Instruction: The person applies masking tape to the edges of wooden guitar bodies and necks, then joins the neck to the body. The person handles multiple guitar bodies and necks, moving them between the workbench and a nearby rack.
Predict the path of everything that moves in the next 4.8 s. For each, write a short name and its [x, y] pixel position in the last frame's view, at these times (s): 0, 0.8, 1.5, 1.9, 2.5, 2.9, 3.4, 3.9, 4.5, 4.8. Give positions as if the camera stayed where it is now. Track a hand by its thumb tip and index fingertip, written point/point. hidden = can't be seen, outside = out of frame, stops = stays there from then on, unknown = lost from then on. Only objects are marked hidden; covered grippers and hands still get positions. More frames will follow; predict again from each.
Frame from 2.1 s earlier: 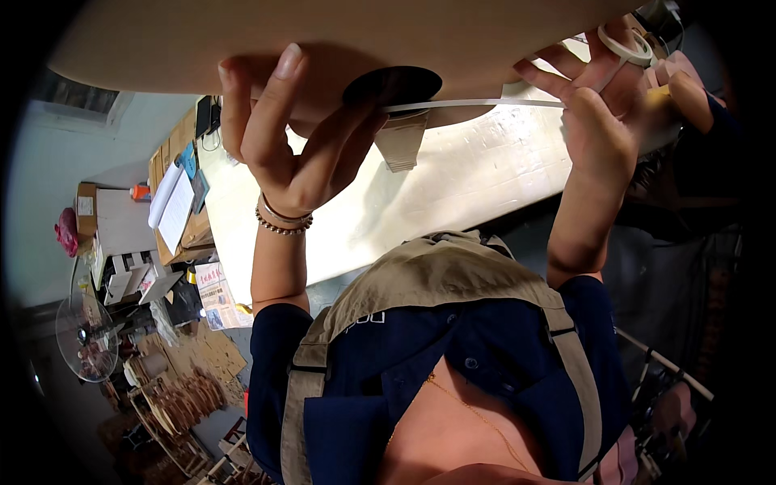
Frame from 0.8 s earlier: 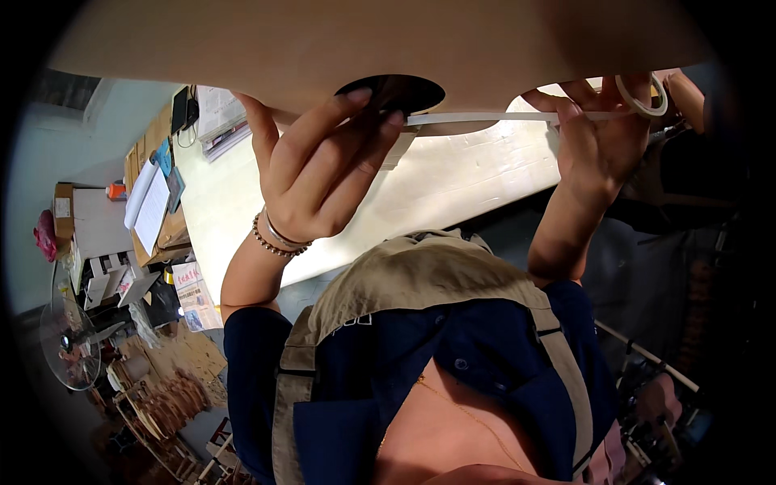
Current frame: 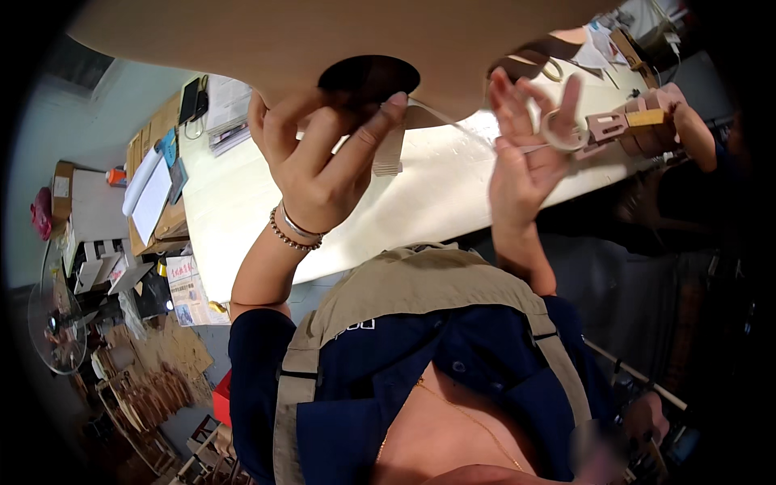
wooden guitar with slotted headstock: [370, 79] [327, 188] [330, 182] [333, 180] [331, 184] [332, 186] [332, 184] [328, 182] [321, 182] [312, 192]
small roll of thin white masking tape: [564, 130] [393, 180] [412, 181] [418, 180] [512, 171] [511, 172] [508, 174] [506, 174] [542, 211] [522, 180]
left hand: [379, 124]/[394, 101] [340, 221]/[324, 209] [331, 218]/[323, 208] [326, 213]/[326, 207] [331, 219]/[327, 209] [352, 222]/[355, 196] [389, 216]/[403, 187] [454, 183]/[457, 172] [451, 182]/[447, 175] [414, 198]/[410, 185]
right hand: [496, 137]/[568, 77] [399, 195]/[379, 163] [401, 187]/[397, 166] [406, 184]/[410, 160] [499, 170]/[511, 153] [497, 171]/[510, 155] [494, 172]/[508, 156] [491, 172]/[505, 156] [527, 200]/[533, 196] [506, 186]/[519, 171]

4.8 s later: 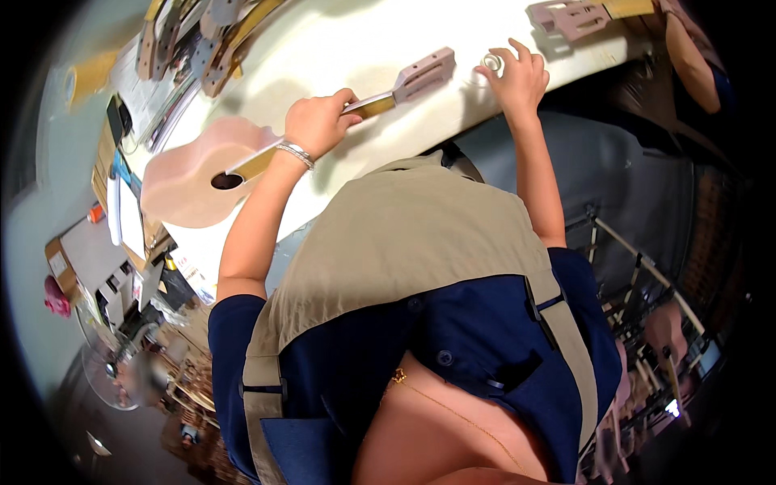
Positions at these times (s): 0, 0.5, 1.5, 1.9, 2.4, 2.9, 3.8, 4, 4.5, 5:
wooden guitar with slotted headstock: [240, 165] [241, 181] [251, 167] [284, 197] [566, 408] [556, 421] [568, 412] [568, 403] stops
left hand: [356, 121]/[348, 106] [387, 119]/[374, 99] [191, 197]/[176, 191] [219, 217]/[207, 189] [470, 276]/[509, 243] [502, 293]/[525, 276] [467, 116]/[470, 92] outside outside [292, 126]/[284, 114]
right hand: [473, 73]/[487, 53] [394, 121]/[388, 88] [364, 143]/[369, 122] [408, 152]/[387, 129] [577, 445]/[577, 448] [557, 464]/[552, 468] [579, 373]/[580, 377] [545, 257]/[555, 255] [476, 96]/[480, 97] [484, 84]/[485, 88]

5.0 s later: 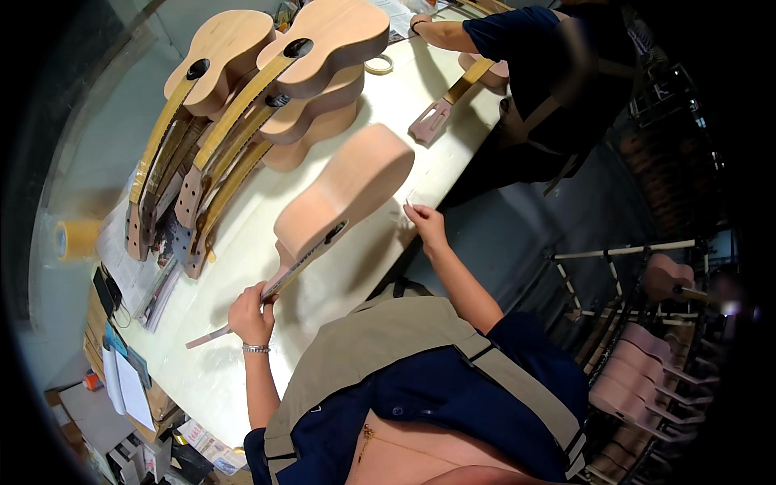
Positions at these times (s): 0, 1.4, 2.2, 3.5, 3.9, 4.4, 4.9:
wooden guitar with solid dark headstock: [318, 218] [308, 228] [316, 225] [319, 221] [317, 220] [353, 173] [216, 231]
small roll of thin white masking tape: hidden [373, 236] [458, 151] [446, 158] [440, 162] [427, 168] [398, 149]
left hand: [272, 292]/[263, 284] [294, 299]/[293, 299] [240, 309]/[244, 311] [300, 271]/[310, 256] [312, 259]/[320, 254] [353, 203]/[327, 134] [185, 300]/[70, 324]
right hand: [404, 209]/[406, 212] [368, 246]/[378, 204] [449, 157]/[459, 132] [432, 164]/[447, 139] [425, 168]/[439, 146] [402, 173]/[435, 148] [351, 212]/[371, 97]

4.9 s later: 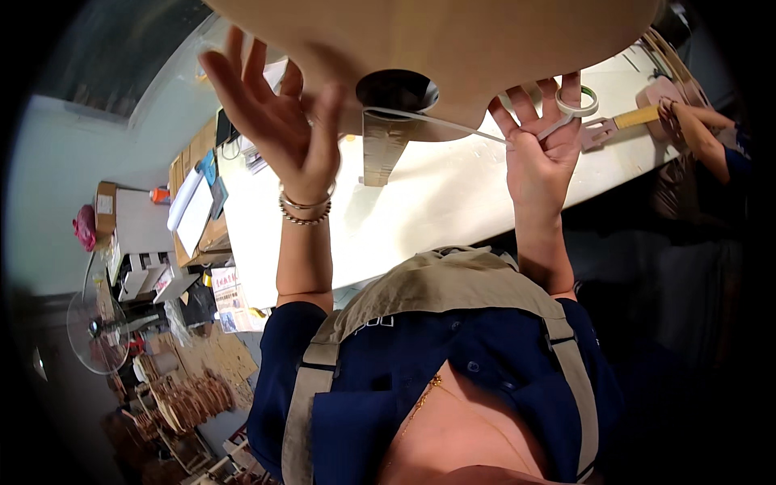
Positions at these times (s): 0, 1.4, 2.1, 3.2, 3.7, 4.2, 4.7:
wooden guitar with solid dark headstock: [395, 87] [374, 109] [375, 99] [385, 94] [384, 96] [374, 92] [257, 140]
small roll of thin white masking tape: [577, 101] [574, 90] [590, 70] [599, 65] [597, 64] [584, 58] [487, 133]
left hand: [360, 94]/[235, 45] [357, 145]/[363, 144] [355, 136]/[363, 120] [363, 143]/[368, 122] [356, 147]/[375, 121] [370, 144]/[377, 122] [257, 173]/[252, 161]
right hand: [520, 131]/[570, 54] [512, 130]/[558, 37] [537, 116]/[557, 27] [537, 104]/[579, 9] [536, 94]/[566, 13] [523, 87]/[548, 11] [325, 199]/[336, 131]

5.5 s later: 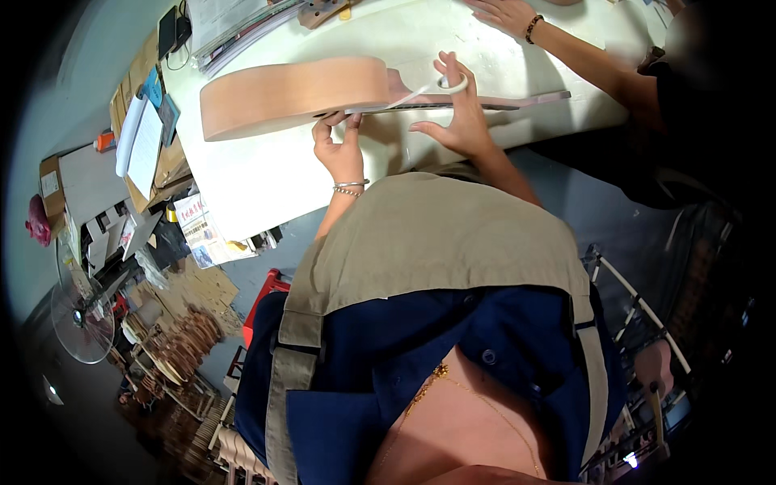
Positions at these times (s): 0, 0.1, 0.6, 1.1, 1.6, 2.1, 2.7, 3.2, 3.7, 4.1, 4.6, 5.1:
wooden guitar with solid dark headstock: [354, 85] [354, 84] [357, 88] [357, 88] [361, 88] [360, 88] [365, 89] [355, 88] [335, 79] [344, 88] [284, 130] [276, 138]
small roll of thin white masking tape: [452, 82] [465, 97] [465, 108] [543, 116] [556, 114] [557, 110] [551, 111] [548, 108] [545, 100] [547, 150] [533, 105] [530, 93]
left hand: [357, 117]/[345, 117] [356, 116]/[345, 115] [352, 124]/[342, 122] [346, 129]/[344, 121] [354, 133]/[355, 118] [368, 133]/[382, 112] [405, 137]/[420, 106] [486, 129]/[514, 107] [503, 102]/[499, 102] [505, 104]/[502, 101] [411, 126]/[409, 115] [435, 125]/[429, 105]
right hand: [416, 115]/[451, 52] [413, 117]/[466, 55] [449, 108]/[452, 83] [522, 109]/[537, 94] [541, 109]/[551, 100] [541, 105]/[554, 99] [536, 106]/[549, 99] [532, 105]/[545, 97] [530, 98]/[544, 88] [543, 141]/[546, 131] [521, 113]/[529, 112] [462, 123]/[467, 91]

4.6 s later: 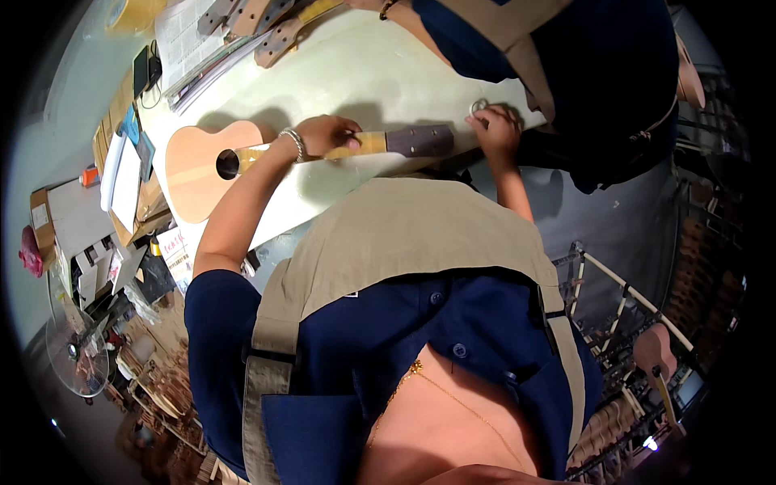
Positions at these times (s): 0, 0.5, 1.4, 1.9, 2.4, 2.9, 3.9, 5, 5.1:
wooden guitar with solid dark headstock: [242, 160] [236, 169] [235, 166] [230, 174] [605, 312] [598, 428] [587, 414] stops
left hand: [359, 146]/[359, 136] [382, 143]/[375, 124] [221, 180]/[214, 167] [184, 221]/[165, 214] [382, 215]/[374, 172] [508, 281]/[531, 253] [465, 37]/[461, 9] outside outside
right hand: [470, 121]/[478, 118] [410, 138]/[411, 106] [398, 140]/[394, 108] [318, 124]/[311, 123] [635, 264]/[657, 256] outside/[593, 481] [559, 302]/[566, 300] [448, 107]/[448, 107] [481, 120]/[478, 120]

